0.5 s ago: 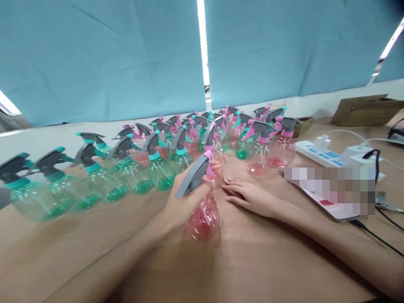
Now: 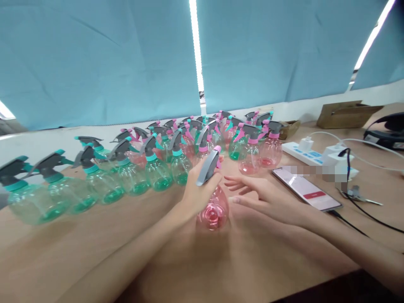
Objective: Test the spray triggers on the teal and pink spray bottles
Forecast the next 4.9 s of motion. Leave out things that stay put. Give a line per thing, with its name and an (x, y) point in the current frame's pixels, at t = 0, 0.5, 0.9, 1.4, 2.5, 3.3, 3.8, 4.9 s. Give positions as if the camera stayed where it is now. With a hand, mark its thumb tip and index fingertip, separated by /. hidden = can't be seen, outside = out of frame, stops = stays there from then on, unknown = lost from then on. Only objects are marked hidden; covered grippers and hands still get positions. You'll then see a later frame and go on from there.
pink spray bottle with grey head: (211, 194) (234, 179) (233, 161) (229, 156) (227, 152) stops
pink spray bottle with grey head: (251, 151) (251, 151) (251, 151) (251, 151) (251, 151) (251, 151) (251, 151) (256, 143)
left hand: (218, 174)/(223, 164) (243, 168)/(233, 154) (218, 208)/(222, 204) (220, 210)/(225, 208) (239, 186)/(239, 182) (239, 180)/(240, 171) (241, 183)/(243, 179) (264, 154)/(257, 143)
right hand: (232, 199)/(219, 181) (230, 195)/(230, 172) (231, 172)/(236, 162) (227, 165)/(231, 155) (257, 148)/(262, 143) (244, 152)/(252, 143) (248, 149)/(256, 143) (270, 144)/(275, 139)

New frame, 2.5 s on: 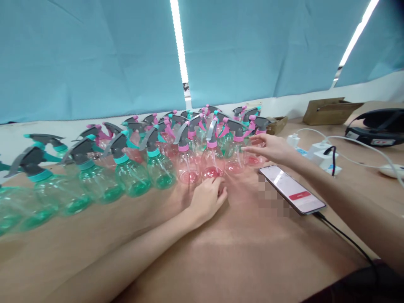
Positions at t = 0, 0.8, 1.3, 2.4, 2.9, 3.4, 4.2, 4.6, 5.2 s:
pink spray bottle with grey head: (236, 149) (236, 149) (236, 149) (243, 142) (256, 182) (188, 249) (158, 236) (142, 239) (141, 227)
left hand: (223, 190)/(224, 185) (224, 183)/(225, 173) (226, 186)/(228, 181) (251, 154)/(243, 142) (256, 200)/(247, 183) (205, 272)/(197, 210) (187, 191)/(195, 169) (182, 204)/(178, 202) (177, 203)/(171, 205)
right hand: (243, 148)/(248, 142) (229, 151)/(238, 142) (234, 149)/(243, 142) (257, 143)/(262, 137) (267, 164)/(270, 146) (207, 297)/(189, 209) unknown

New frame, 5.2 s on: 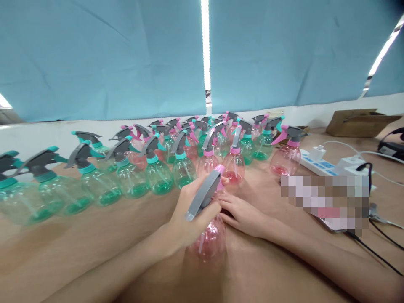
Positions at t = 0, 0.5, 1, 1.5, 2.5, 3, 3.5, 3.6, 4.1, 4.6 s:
left hand: (214, 202)/(210, 204) (212, 203)/(217, 201) (211, 202)/(212, 202) (213, 200)/(222, 191) (212, 201)/(211, 199) (212, 201)/(217, 197) (212, 198)/(209, 199) stops

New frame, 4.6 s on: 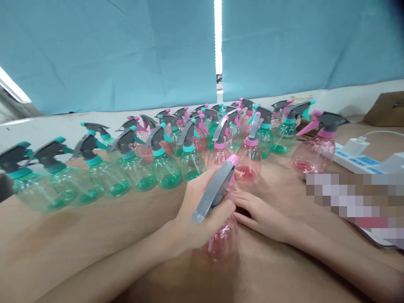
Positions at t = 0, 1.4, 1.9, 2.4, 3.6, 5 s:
pink spray bottle with grey head: (218, 216) hidden (216, 214) (216, 207) stops

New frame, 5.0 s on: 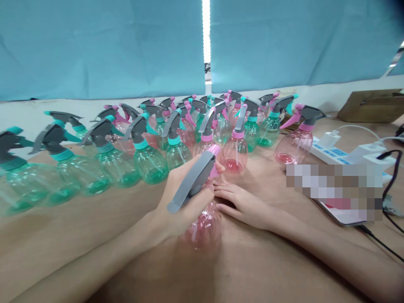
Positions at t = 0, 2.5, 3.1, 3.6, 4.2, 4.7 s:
pink spray bottle with grey head: (199, 205) (200, 205) (220, 200) (289, 174) (275, 143) (264, 140)
left hand: (207, 187)/(199, 189) (212, 182)/(211, 188) (232, 171)/(233, 172) (315, 165)/(299, 138) (252, 194)/(260, 194) (251, 196)/(258, 195)
right hand: (215, 209)/(205, 197) (215, 208)/(207, 199) (228, 234)/(223, 176) (283, 194)/(281, 165) (272, 155)/(272, 137) (260, 148)/(262, 130)

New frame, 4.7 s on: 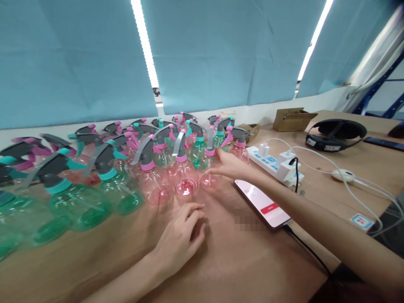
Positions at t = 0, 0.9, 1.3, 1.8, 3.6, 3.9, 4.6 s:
pink spray bottle with grey head: (239, 148) (239, 154) (257, 164) (167, 245) outside (87, 299) (92, 292)
left hand: (199, 226)/(206, 223) (199, 223)/(205, 220) (200, 219)/(205, 215) (173, 240)/(163, 208) (110, 268)/(120, 264) (112, 263)/(105, 272) (116, 253)/(109, 264)
right hand: (207, 172)/(209, 153) (229, 161)/(235, 145) (239, 173)/(249, 159) unknown

